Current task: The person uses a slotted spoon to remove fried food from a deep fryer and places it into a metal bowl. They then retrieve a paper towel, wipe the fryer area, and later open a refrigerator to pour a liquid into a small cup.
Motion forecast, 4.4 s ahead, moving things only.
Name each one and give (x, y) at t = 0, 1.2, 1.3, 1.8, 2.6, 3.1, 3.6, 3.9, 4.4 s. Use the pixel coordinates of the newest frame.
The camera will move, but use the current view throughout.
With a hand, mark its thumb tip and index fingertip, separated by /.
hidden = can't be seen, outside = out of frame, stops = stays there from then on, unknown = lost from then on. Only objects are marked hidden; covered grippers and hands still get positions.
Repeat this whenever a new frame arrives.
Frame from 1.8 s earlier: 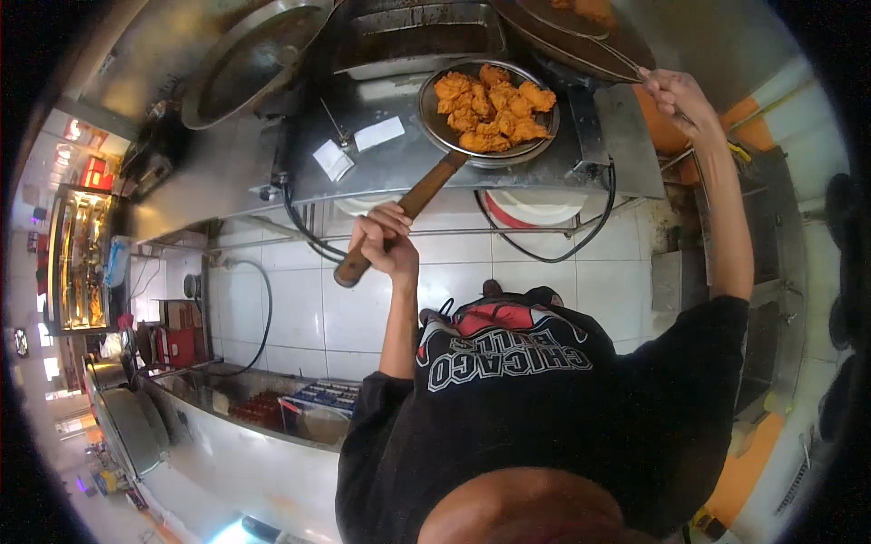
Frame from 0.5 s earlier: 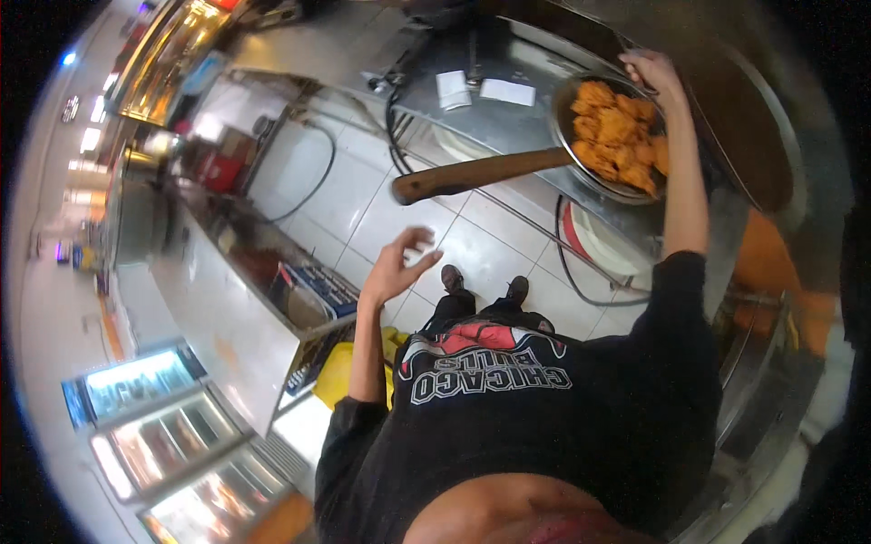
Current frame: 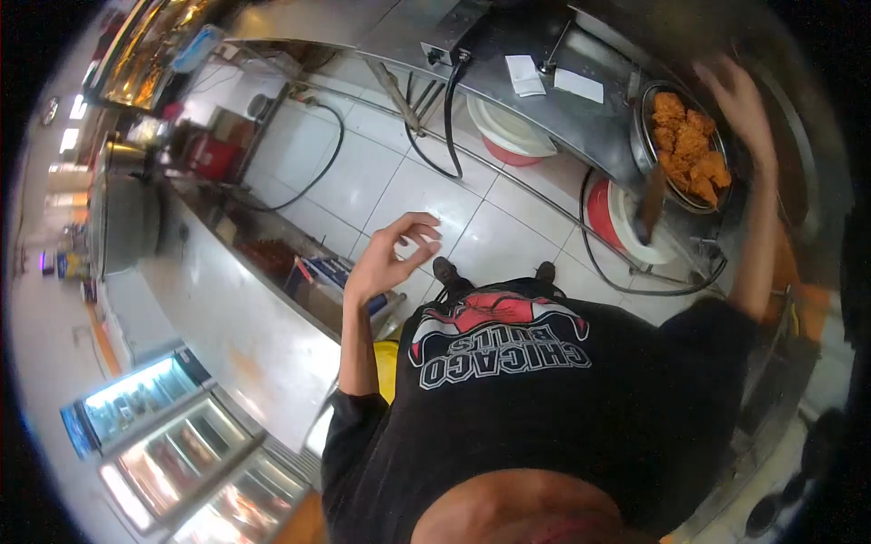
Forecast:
left hand: (439, 248)/(441, 226) (545, 64)/(576, 66) (438, 16)/(468, 12) (286, 147)/(287, 148) (265, 105)/(266, 109) (258, 95)/(258, 101) (261, 90)/(262, 95) (279, 102)/(279, 103) (302, 115)/(304, 117)
right hand: (694, 79)/(701, 73) (540, 97)/(547, 92) (513, 39)/(523, 33) unknown

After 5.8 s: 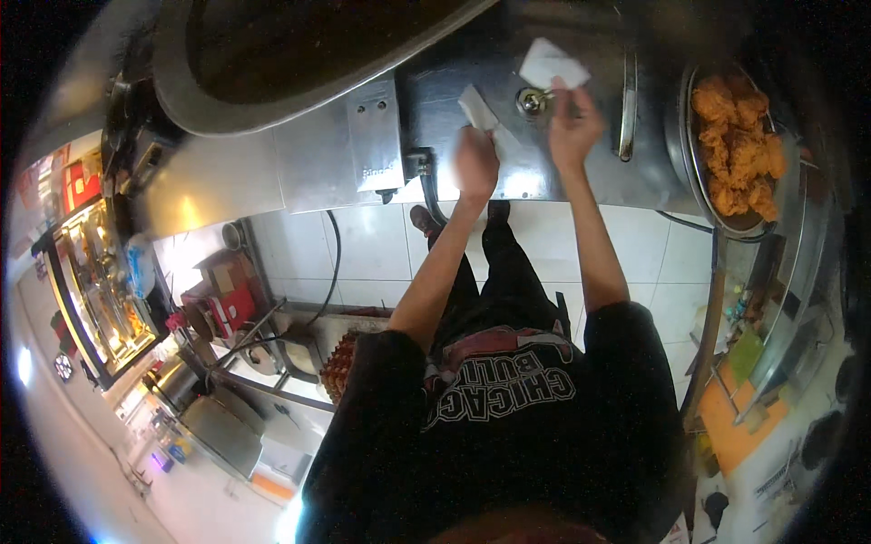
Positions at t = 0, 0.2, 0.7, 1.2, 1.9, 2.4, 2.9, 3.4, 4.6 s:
larger folded white paper towel: (483, 117) (466, 121) (545, 109) (519, 124) (537, 157) (550, 171) (549, 201) (563, 220) (474, 310)
smaller folded white paper towel: (553, 67) (612, 77) (640, 80) (606, 74) (605, 130) (650, 196) (608, 174) (610, 201) (640, 245)
dial probe thermometer: (532, 101) (554, 95) (566, 69) (566, 105) (556, 164) (570, 146) (572, 170) (588, 178) (638, 251)
left hand: (491, 138)/(481, 139) (477, 135)/(475, 128) (528, 142)/(538, 106) (506, 123)/(509, 103) (530, 151)/(538, 146) (540, 158)/(543, 148) (546, 181)/(548, 166) (558, 191)/(564, 177) (463, 277)/(463, 241)
right hand: (556, 90)/(562, 87) (608, 94)/(604, 91) (624, 97)/(618, 89) (602, 95)/(592, 91) (583, 199)/(574, 160) (625, 237)/(634, 208) (600, 215)/(605, 192) (595, 250)/(603, 235) (633, 275)/(646, 243)

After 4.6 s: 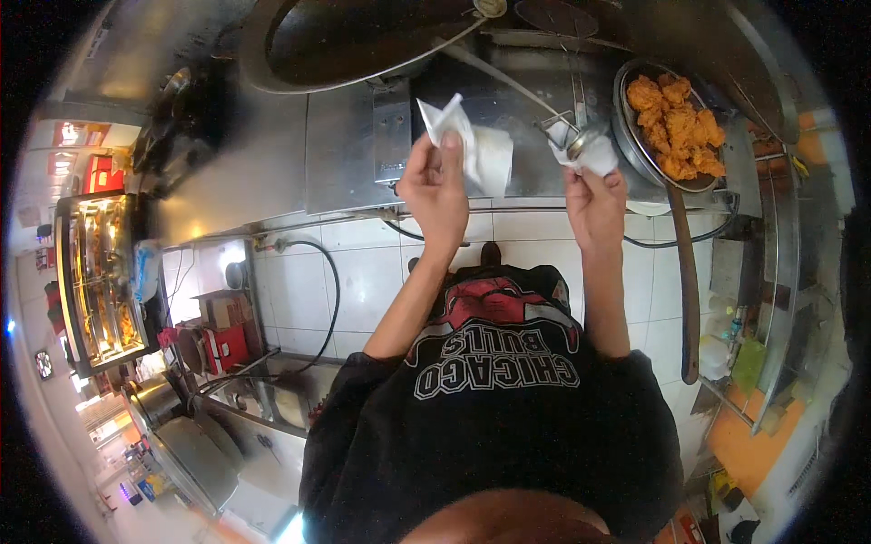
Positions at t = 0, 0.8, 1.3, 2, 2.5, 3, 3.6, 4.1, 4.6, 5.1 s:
larger folded white paper towel: (470, 144) (454, 169) (380, 228) (379, 237) (426, 225) (432, 227) (408, 224) (368, 234) (355, 232) (436, 177)
smaller folded white paper towel: (585, 152) (555, 165) (469, 66) (447, 104) (445, 228) (454, 228) (426, 233) (368, 234) (355, 232) (436, 177)
dial probe thermometer: (577, 139) (532, 142) (427, 64) (380, 63) (380, 63) (380, 63) (380, 63) (380, 63) (399, 66) (358, 34)
left hand: (462, 143)/(460, 130) (449, 173)/(434, 145) (390, 231)/(378, 209) (380, 222)/(370, 209) (415, 216)/(430, 207) (428, 217)/(437, 215) (408, 214)/(419, 215) (358, 218)/(371, 217) (345, 218)/(357, 236) (427, 163)/(439, 184)
right hand: (583, 163)/(585, 143) (567, 163)/(560, 137) (471, 64)/(470, 48) (457, 111)/(459, 90) (439, 226)/(434, 215) (444, 227)/(441, 216) (425, 230)/(421, 212) (385, 47)/(384, 31) (391, 56)/(397, 49) (402, 18)/(404, 17)

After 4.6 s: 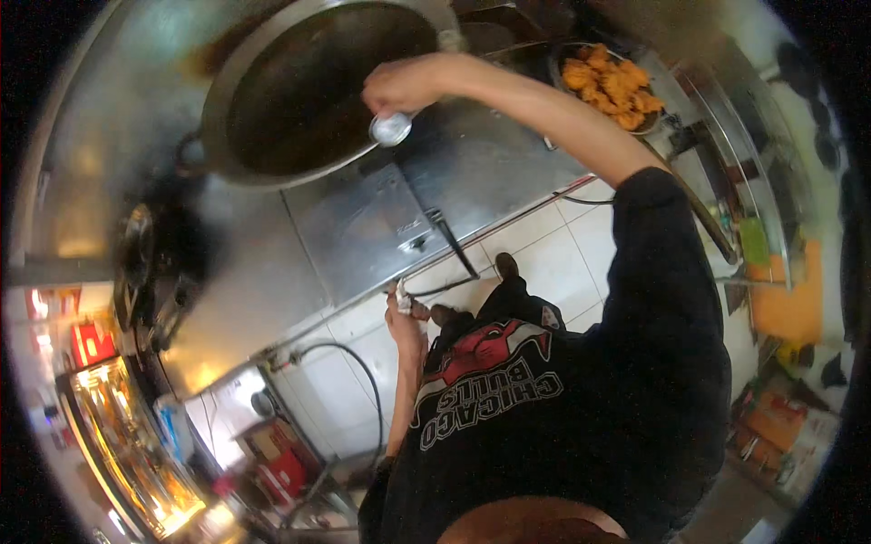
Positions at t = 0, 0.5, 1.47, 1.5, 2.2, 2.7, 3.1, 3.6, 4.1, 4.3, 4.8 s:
larger folded white paper towel: (404, 299) (460, 217) (523, 207) (524, 208) hidden hidden (483, 141) (445, 142) (461, 184) (525, 152) (496, 237)
smaller folded white paper towel: (404, 299) (460, 217) (523, 207) (524, 208) hidden hidden (483, 141) (445, 142) (461, 184) (525, 152) (496, 237)
dial probe thermometer: (391, 128) (370, 100) (634, 21) (633, 18) (633, 17) (633, 17) (633, 17) (633, 17) (633, 17) (633, 17) hidden
left hand: (389, 291)/(408, 303) (447, 209)/(466, 222) (505, 187)/(509, 194) (505, 186)/(509, 192) (492, 174)/(504, 162) (452, 286)/(441, 279) (432, 366)/(435, 363) (428, 376)/(432, 375) (435, 400)/(438, 399) (433, 401)/(436, 397) (553, 424)/(553, 419)
right hand: (383, 120)/(383, 112) (407, 76)/(404, 75) (639, 17)/(643, 18) (640, 17)/(643, 18) (513, 197)/(503, 194) (469, 281)/(459, 279) (488, 155)/(482, 150) (464, 156)/(454, 150) (487, 180)/(472, 174) (532, 159)/(524, 154) (505, 234)/(496, 235)

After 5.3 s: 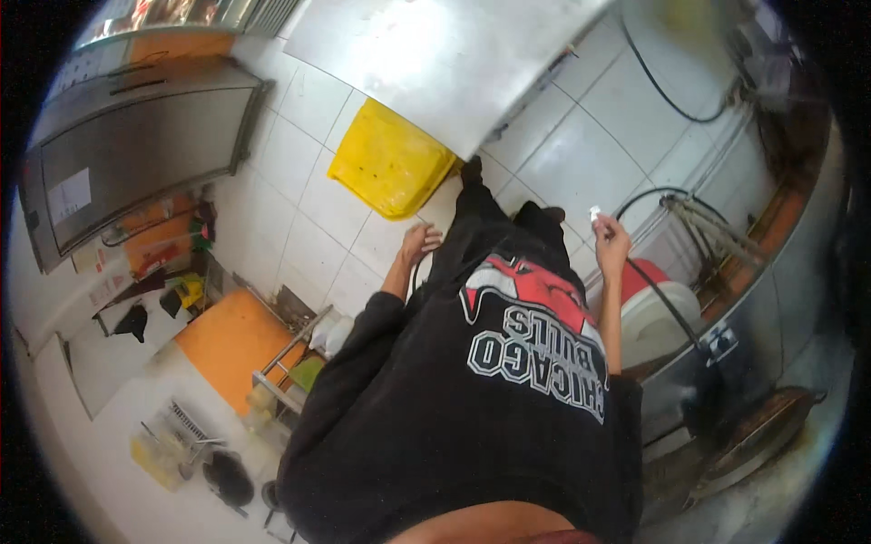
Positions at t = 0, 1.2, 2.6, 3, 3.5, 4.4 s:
dark metal tumbler cup: hidden hidden hidden hidden (648, 150) (355, 314)
left hand: (429, 223)/(434, 223) (503, 165)/(499, 171) (705, 92)/(697, 102) (744, 56)/(724, 51) (678, 139)/(634, 145) (370, 306)/(355, 306)

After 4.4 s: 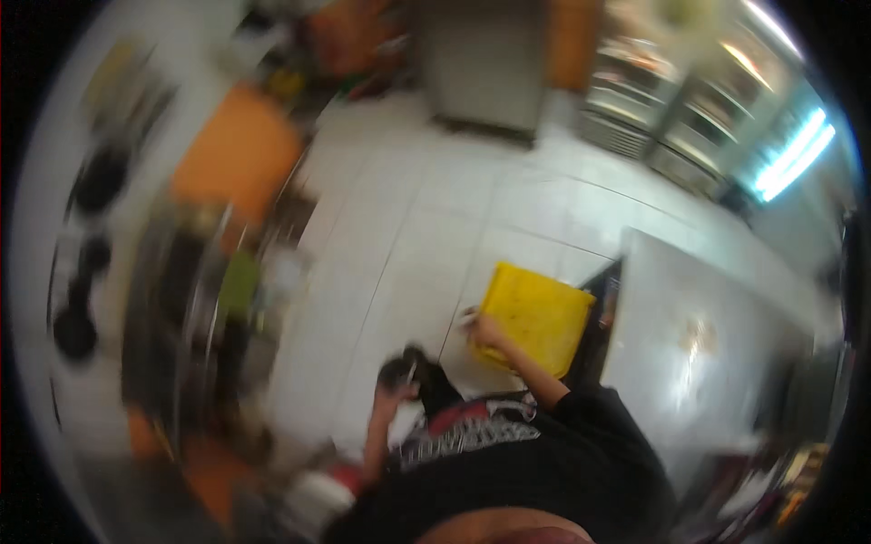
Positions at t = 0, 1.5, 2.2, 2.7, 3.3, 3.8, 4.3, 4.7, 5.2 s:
dark metal tumbler cup: (397, 375) (664, 112) (757, 150) (782, 155) (787, 170) (797, 173) (793, 166) (788, 159) (787, 150)
glass door of drinks refrigerator: (796, 163) (796, 163) (796, 163) (796, 163) (809, 141) (833, 202) (833, 189) stops
left hand: (418, 394)/(402, 370) (660, 117)/(663, 113) (756, 153)/(757, 151) (782, 159)/(783, 155) (793, 180)/(786, 170) (803, 182)/(796, 171) (798, 173)/(790, 163) (793, 167)/(786, 157) (792, 158)/(784, 148)

